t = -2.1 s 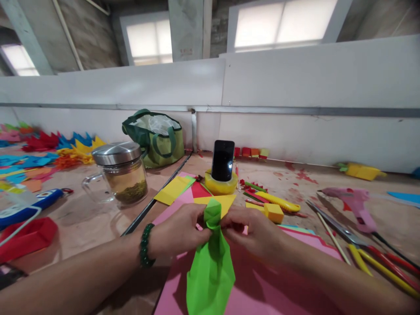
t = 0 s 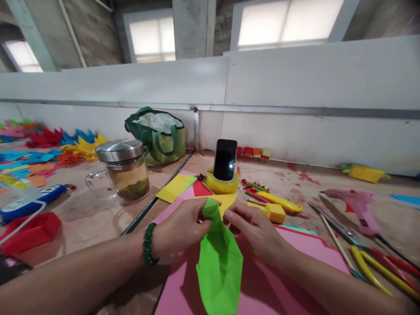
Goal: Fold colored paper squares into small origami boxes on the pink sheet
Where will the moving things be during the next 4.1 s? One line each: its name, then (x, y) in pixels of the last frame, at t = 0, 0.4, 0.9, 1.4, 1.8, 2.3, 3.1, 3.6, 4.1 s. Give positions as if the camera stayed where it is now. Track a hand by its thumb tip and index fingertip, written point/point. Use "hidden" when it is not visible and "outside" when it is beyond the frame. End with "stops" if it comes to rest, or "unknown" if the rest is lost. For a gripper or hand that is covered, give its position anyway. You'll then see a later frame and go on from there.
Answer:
green origami paper: (219, 256) (204, 239) (211, 238) (224, 232) (229, 237) (220, 252) (222, 254) stops
left hand: (208, 225)/(214, 226) (212, 213)/(218, 206) (217, 212)/(209, 211) (215, 224)/(224, 233) (224, 221)/(231, 212) (212, 227)/(219, 230) (215, 229)/(202, 231) (215, 228)/(207, 234) (210, 223)/(208, 229)
right hand: (225, 213)/(227, 223) (224, 221)/(221, 220) (228, 214)/(223, 209) (230, 222)/(225, 215) (235, 208)/(231, 211) (232, 223)/(234, 227) (223, 217)/(235, 226) (225, 229)/(228, 234) (224, 222)/(223, 226)

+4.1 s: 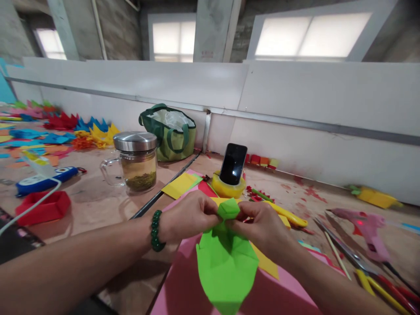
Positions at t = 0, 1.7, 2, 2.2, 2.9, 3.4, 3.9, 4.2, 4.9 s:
green origami paper: (227, 256) (223, 270) (230, 256) (224, 259) (217, 254) (236, 188) (232, 206) (234, 224) (232, 228)
right hand: (229, 224)/(228, 229) (228, 228)/(219, 216) (232, 216)/(222, 201) (234, 225)/(222, 212) (236, 222)/(233, 228) (237, 201)/(237, 200) (231, 205)/(235, 226) (239, 211)/(234, 194) (239, 220)/(234, 219)

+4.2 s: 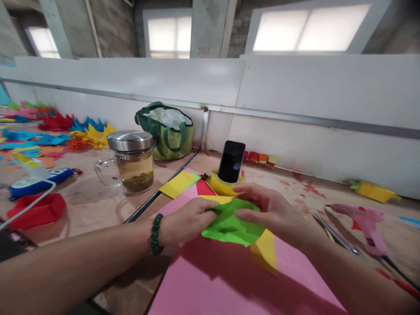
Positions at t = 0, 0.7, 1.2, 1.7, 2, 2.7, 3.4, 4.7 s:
green origami paper: (232, 222) (230, 226) (231, 230) (231, 226) (230, 228) (226, 239) (226, 235) (230, 232)
left hand: (219, 218)/(226, 227) (216, 213)/(217, 224) (215, 221)/(233, 214) (207, 221)/(220, 216) (209, 224)/(220, 220) (213, 229)/(231, 223) (215, 227)/(228, 226) (222, 231)/(230, 219)
right hand: (237, 209)/(232, 192) (237, 218)/(233, 217) (249, 227)/(234, 220) (253, 227)/(239, 222) (254, 232)/(243, 231) (247, 232)/(233, 226) (237, 221)/(234, 212) (239, 223)/(229, 196)

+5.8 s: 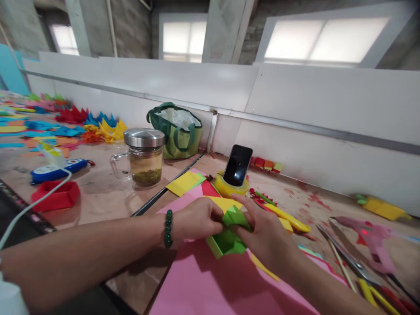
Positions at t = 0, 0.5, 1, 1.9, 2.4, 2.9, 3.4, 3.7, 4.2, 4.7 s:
green origami paper: (229, 233) (229, 211) (229, 221) (225, 212) (223, 207) (221, 214) (223, 217) (226, 219) (223, 220) (221, 210)
left hand: (216, 230)/(218, 236) (225, 213)/(227, 217) (219, 224)/(227, 222) (217, 216)/(225, 217) (219, 211)/(221, 210) (217, 217)/(218, 217) (214, 221)/(217, 222) (215, 221)/(226, 222) (216, 224)/(230, 226) (214, 217)/(216, 219)
right hand: (240, 228)/(229, 197) (233, 212)/(235, 211) (237, 225)/(232, 214) (236, 217)/(236, 212) (231, 213)/(232, 213) (228, 221)/(227, 220) (233, 224)/(233, 217) (236, 218)/(236, 214) (231, 213)/(231, 214) (227, 218)/(235, 212)

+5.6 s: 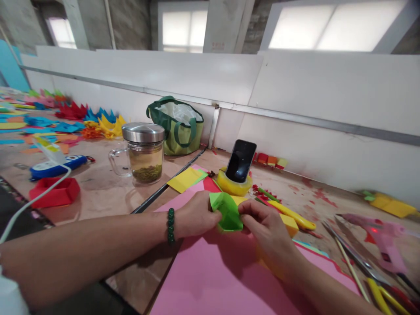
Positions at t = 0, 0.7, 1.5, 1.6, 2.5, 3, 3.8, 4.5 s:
green origami paper: (226, 213) (225, 217) (226, 211) (226, 210) (223, 225) (231, 215) (229, 211) (229, 212)
left hand: (215, 217)/(218, 218) (219, 221)/(226, 225) (223, 212)/(228, 217) (225, 211)/(228, 216) (227, 226)/(227, 232) (240, 212)/(239, 217) (238, 212)/(240, 219) (223, 218)/(230, 222)
right hand: (242, 219)/(237, 216) (235, 222)/(231, 226) (241, 215)/(238, 216) (240, 215)/(241, 217) (237, 229)/(236, 236) (247, 222)/(243, 214) (236, 224)/(243, 218) (248, 222)/(241, 217)

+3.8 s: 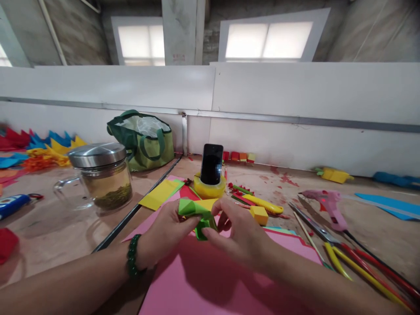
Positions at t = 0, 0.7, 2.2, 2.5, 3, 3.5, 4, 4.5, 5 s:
green origami paper: (199, 218) (201, 218) (198, 225) (197, 222) (198, 223) (198, 229) (200, 222) (204, 224) (204, 239)
left hand: (207, 217)/(210, 223) (194, 226)/(202, 228) (193, 229)/(196, 230) (198, 221)/(203, 226) (201, 223)/(203, 226) (200, 230)/(204, 235) (205, 219)/(209, 224) (206, 219)/(211, 214) (204, 229)/(207, 243)
right hand: (208, 229)/(214, 220) (221, 223)/(213, 220) (213, 233)/(206, 237) (213, 230)/(209, 229) (211, 232)/(208, 229) (210, 232)/(211, 237) (214, 220)/(216, 221) (223, 223)/(216, 216) (220, 231)/(212, 237)

